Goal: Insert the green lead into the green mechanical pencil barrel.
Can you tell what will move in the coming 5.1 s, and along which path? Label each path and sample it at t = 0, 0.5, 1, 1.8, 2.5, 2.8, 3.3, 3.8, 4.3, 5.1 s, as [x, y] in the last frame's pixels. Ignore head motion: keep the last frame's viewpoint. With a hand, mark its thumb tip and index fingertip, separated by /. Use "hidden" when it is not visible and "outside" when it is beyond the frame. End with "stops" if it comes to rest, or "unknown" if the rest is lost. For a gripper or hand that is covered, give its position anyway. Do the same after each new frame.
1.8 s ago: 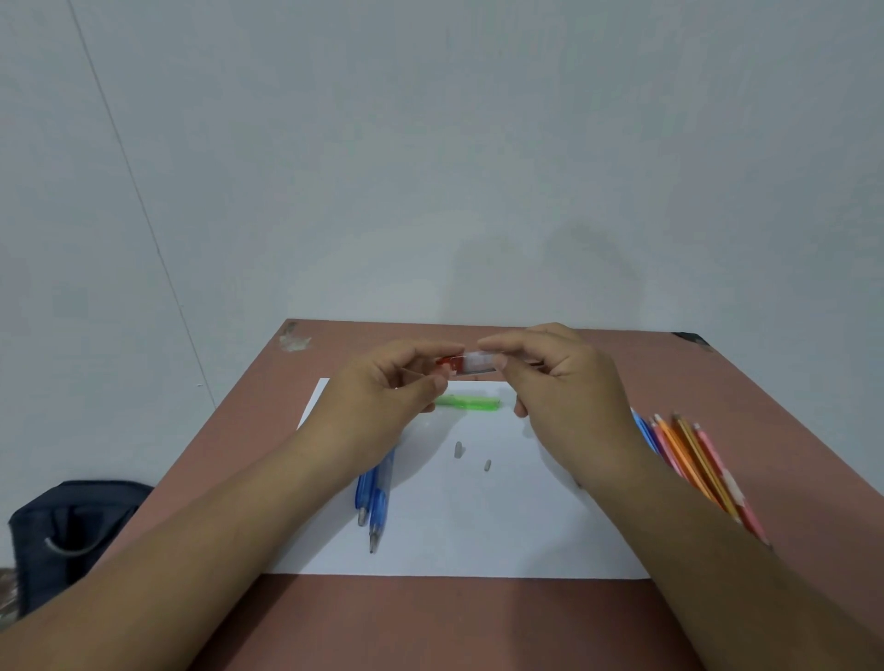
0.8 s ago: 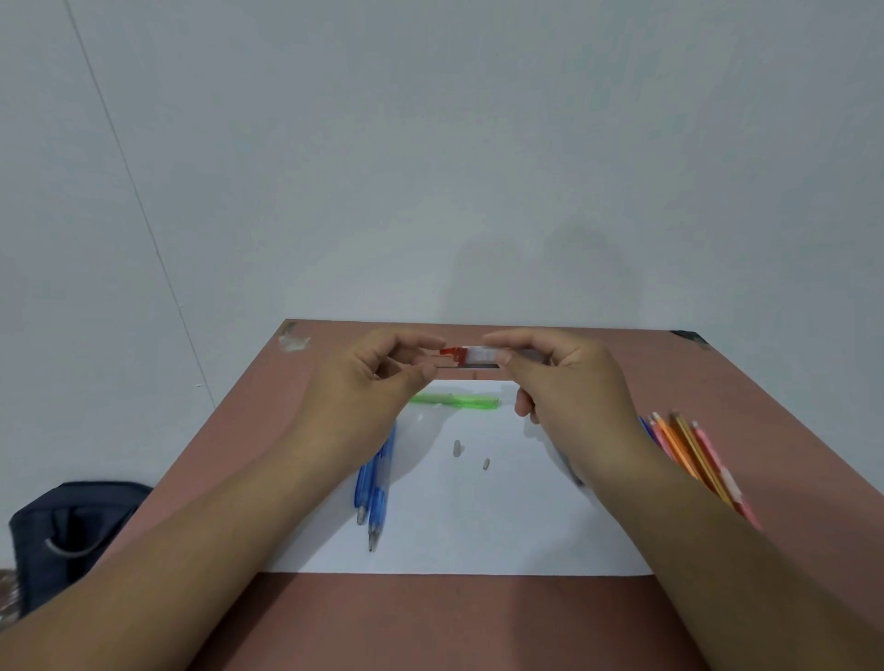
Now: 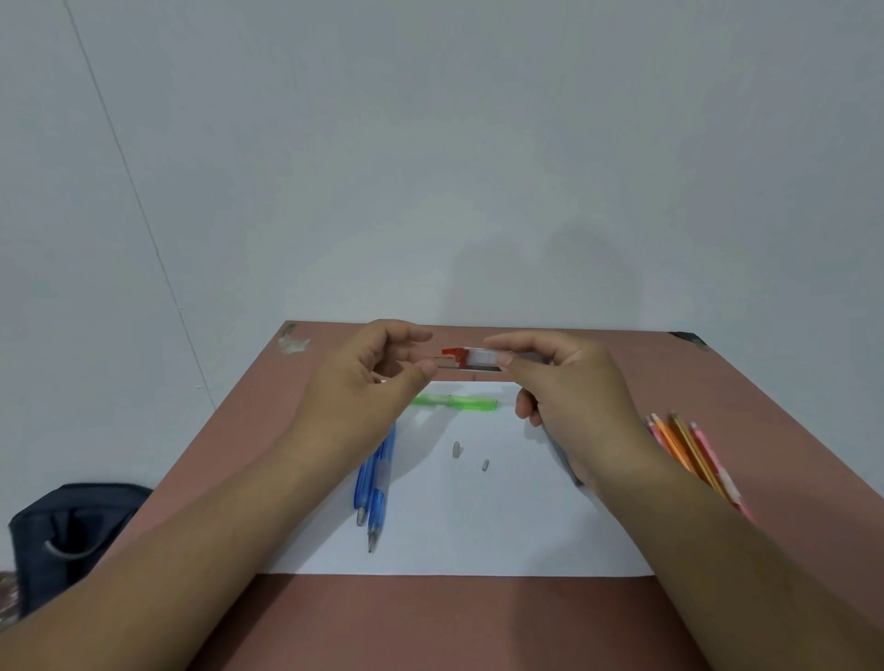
clear lead case with red cap: [493, 358] [497, 358] [507, 352] [496, 362] [490, 371] [494, 374] [509, 365] [512, 444] stops
thin pencil lead: [442, 360] [430, 357] [413, 357] [461, 397] [466, 415] [464, 421] [456, 407] [428, 370] [458, 366] [526, 330]
left hand: [430, 358]/[432, 334] [415, 353]/[421, 335] [374, 342]/[400, 311] [421, 377]/[441, 317] [421, 387]/[454, 321] [424, 389]/[462, 333] [418, 384]/[441, 319] [393, 359]/[401, 305] [428, 367]/[443, 310] [443, 392]/[455, 392]
right hand: [503, 354]/[486, 341] [509, 351]/[492, 337] [515, 352]/[503, 339] [493, 353]/[487, 345] [487, 367]/[477, 360] [490, 370]/[483, 362] [515, 354]/[511, 349] [517, 398]/[502, 408] [471, 370]/[472, 357] [532, 331]/[526, 336]

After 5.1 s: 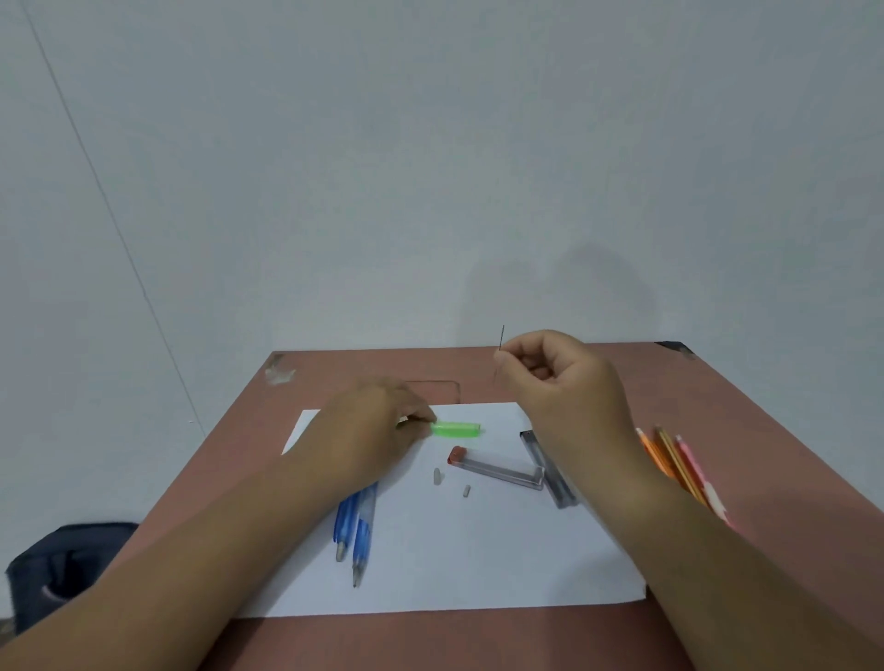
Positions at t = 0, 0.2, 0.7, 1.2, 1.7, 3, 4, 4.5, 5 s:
green mechanical pencil: [435, 427] [433, 404] [434, 394] [434, 396] [431, 388] [425, 391] [399, 383] [392, 382] [403, 389]
thin pencil lead: [499, 353] [496, 341] [476, 341] [477, 341] hidden hidden hidden hidden hidden
small clear pencil cap: [438, 476] [438, 476] [438, 476] [438, 476] [438, 476] [438, 476] [438, 476] [434, 473] [466, 378]
tiny pencil eraser: [467, 491] [467, 491] [467, 491] [467, 491] [467, 491] [465, 371] [446, 376] [438, 373] [454, 382]
left hand: [425, 417]/[437, 416] [417, 401]/[437, 403] [423, 394]/[438, 384] [426, 395]/[440, 383] [419, 393]/[437, 392] [407, 391]/[424, 379] [374, 383]/[393, 382] [377, 384]/[387, 383] [389, 390]/[402, 386]
right hand: [504, 354]/[499, 359] [501, 344]/[497, 346] [482, 355]/[474, 349] [481, 354]/[476, 348] [459, 379]/[454, 358] [480, 373]/[470, 365] [439, 438]/[454, 420] [431, 459]/[431, 470] [478, 377]/[470, 370]

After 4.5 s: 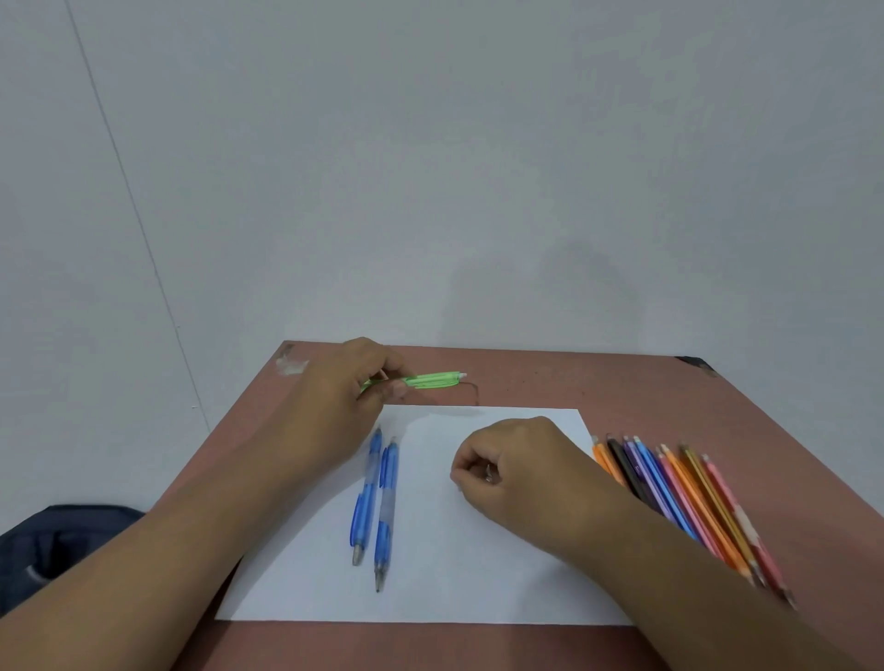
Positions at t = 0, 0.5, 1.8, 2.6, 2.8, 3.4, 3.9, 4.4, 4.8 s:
green mechanical pencil: [413, 380] [426, 389] [474, 395] [597, 392] [596, 394] stops
small clear pencil cap: [456, 479] [498, 382] [523, 366] [663, 349] [660, 352] [662, 348] [663, 353] stops
tiny pencil eraser: [463, 375] [481, 385] hidden hidden hidden hidden hidden hidden hidden
left hand: [398, 382]/[409, 382] [412, 389]/[427, 386] [465, 405]/[475, 393] [474, 371]/[530, 450] [468, 371]/[532, 451] [451, 364]/[531, 445] [444, 368]/[529, 450] [505, 459]/[523, 454] [508, 444]/[515, 452]
right hand: [454, 464]/[453, 475] [510, 382]/[504, 375] [523, 352]/[490, 374] [656, 341]/[640, 379] [655, 346]/[641, 376] [657, 339]/[641, 376] [658, 345]/[642, 376] [653, 349]/[640, 377] [646, 343]/[630, 378]

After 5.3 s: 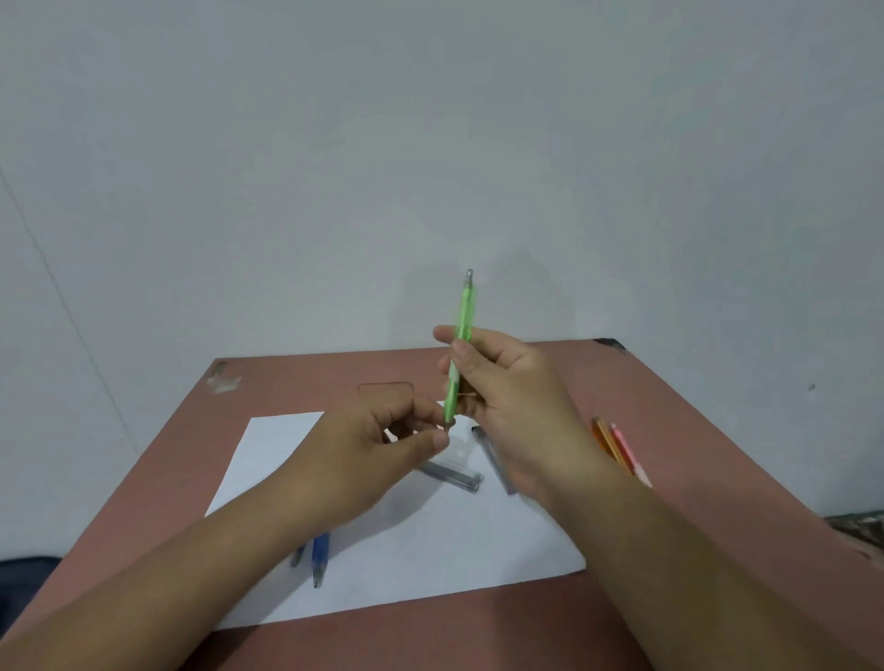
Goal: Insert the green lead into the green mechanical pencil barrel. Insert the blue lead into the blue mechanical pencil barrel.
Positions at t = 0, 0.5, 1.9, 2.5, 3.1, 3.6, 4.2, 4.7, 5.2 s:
green mechanical pencil: [459, 349] [659, 460] [631, 470] stops
blue mechanical pencil: [320, 549] [320, 549] [296, 535] [330, 382] [360, 371] [312, 374] [314, 381] [324, 389] [318, 398]
small clear pencil cap: hidden hidden hidden hidden [426, 358] [406, 415] [381, 486] stops
tiny pencil eraser: hidden hidden hidden hidden hidden [376, 358] [383, 365] [396, 381] [389, 479]
left hand: [443, 431]/[453, 429] [590, 486]/[574, 436] [254, 521]/[266, 488] [356, 379]/[365, 370] [371, 388]/[384, 372] [314, 382]/[336, 375] [323, 385]/[343, 369] [337, 391]/[351, 374] [336, 400]/[332, 420]
right hand: [452, 344]/[430, 335] [642, 434]/[637, 441] [339, 504]/[322, 506] [402, 373]/[384, 378] [425, 354]/[426, 351] [384, 482]/[354, 449] [401, 396]/[397, 389] [410, 377]/[404, 386] [396, 467]/[395, 476]

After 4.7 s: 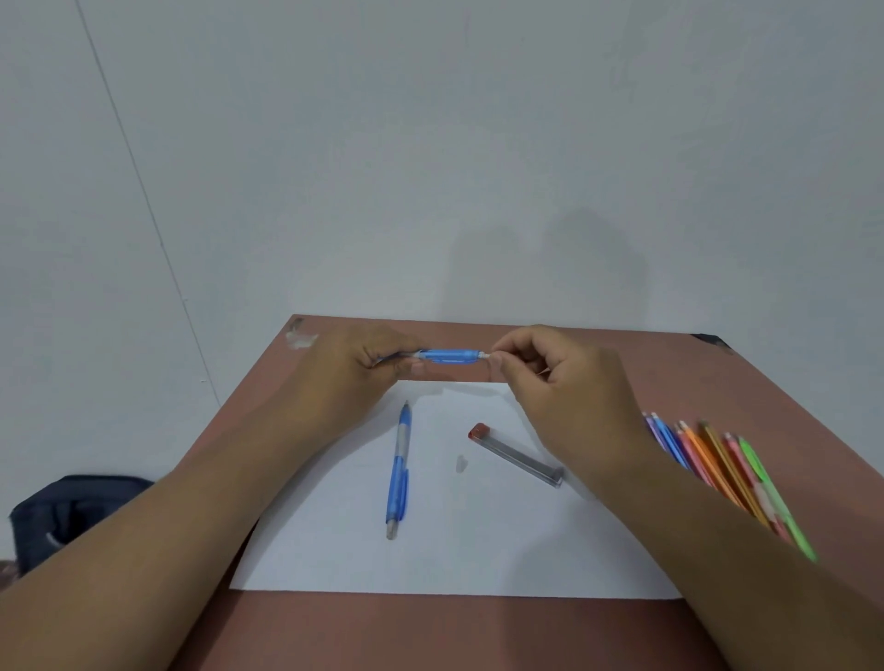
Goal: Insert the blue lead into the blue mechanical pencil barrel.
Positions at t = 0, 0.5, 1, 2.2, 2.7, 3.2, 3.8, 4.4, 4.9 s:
clear lead case with red cap: [515, 455] [515, 455] [515, 455] [495, 410] [485, 397] [509, 370] [505, 362] [504, 357] [508, 351]
blue mechanical pencil: [427, 356] [416, 363] [456, 367] [464, 392] stops
tiny pencil eraser: [486, 356] [469, 459] stops
left hand: [417, 359]/[433, 344] [415, 369]/[411, 389] [451, 375]/[464, 361] [450, 397]/[467, 372] [457, 375]/[476, 378] [455, 364]/[475, 360] [457, 368]/[469, 372] [448, 358]/[466, 360] [456, 365]/[463, 374]
right hand: [500, 353]/[494, 363] [475, 447]/[473, 456] [506, 366]/[492, 360] [497, 417]/[500, 410] [490, 418]/[488, 399] [514, 390]/[481, 365] [521, 368]/[482, 324] [522, 363]/[485, 334] [522, 358]/[492, 327]

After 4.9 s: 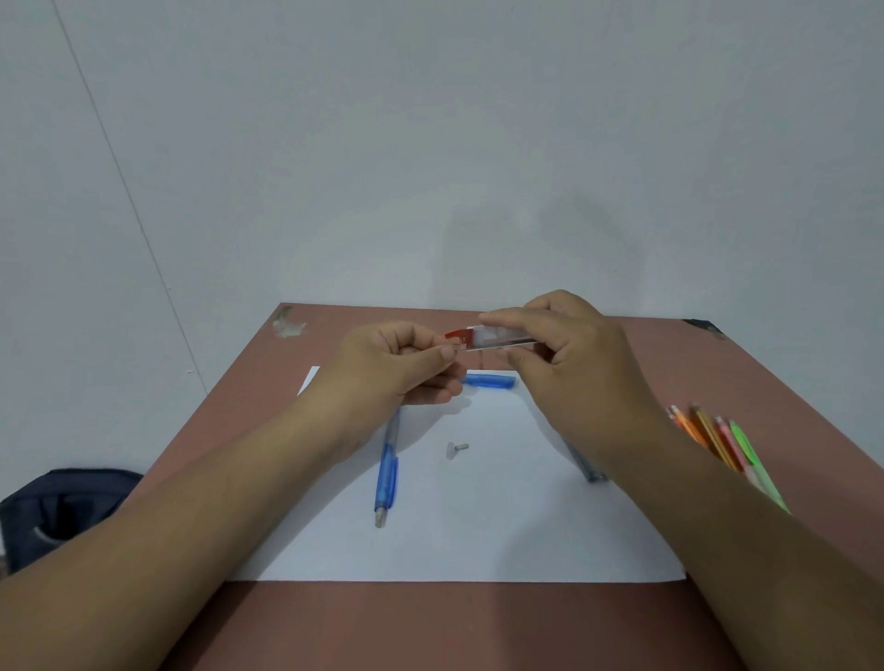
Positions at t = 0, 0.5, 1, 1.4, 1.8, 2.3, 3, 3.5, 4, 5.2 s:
clear lead case with red cap: [499, 336] [527, 324] [511, 336] [493, 354] [495, 401] [509, 436] stops
blue mechanical pencil: [468, 380] [468, 380] [468, 380] [468, 380] [468, 380] [468, 380] [462, 378] [450, 338] [453, 340] [458, 340]
thin pencil lead: [467, 350] [425, 309] [420, 299] [422, 306] [422, 308] [468, 349] [512, 329] [549, 287] [546, 287] [531, 292]
left hand: [445, 351]/[453, 360] [386, 315]/[393, 329] [375, 304]/[387, 317] [382, 310]/[387, 319] [382, 311]/[387, 319] [430, 340]/[436, 347] [448, 371]/[451, 369] [425, 344]/[437, 348] [431, 347]/[447, 348] [436, 345]/[455, 341]
right hand: [513, 343]/[482, 311] [514, 333]/[507, 309] [493, 334]/[506, 315] [483, 358]/[491, 299] [482, 392]/[458, 350] [484, 364]/[480, 342] [518, 329]/[508, 329] [541, 295]/[538, 288] [538, 291]/[533, 288] [523, 304]/[522, 297]

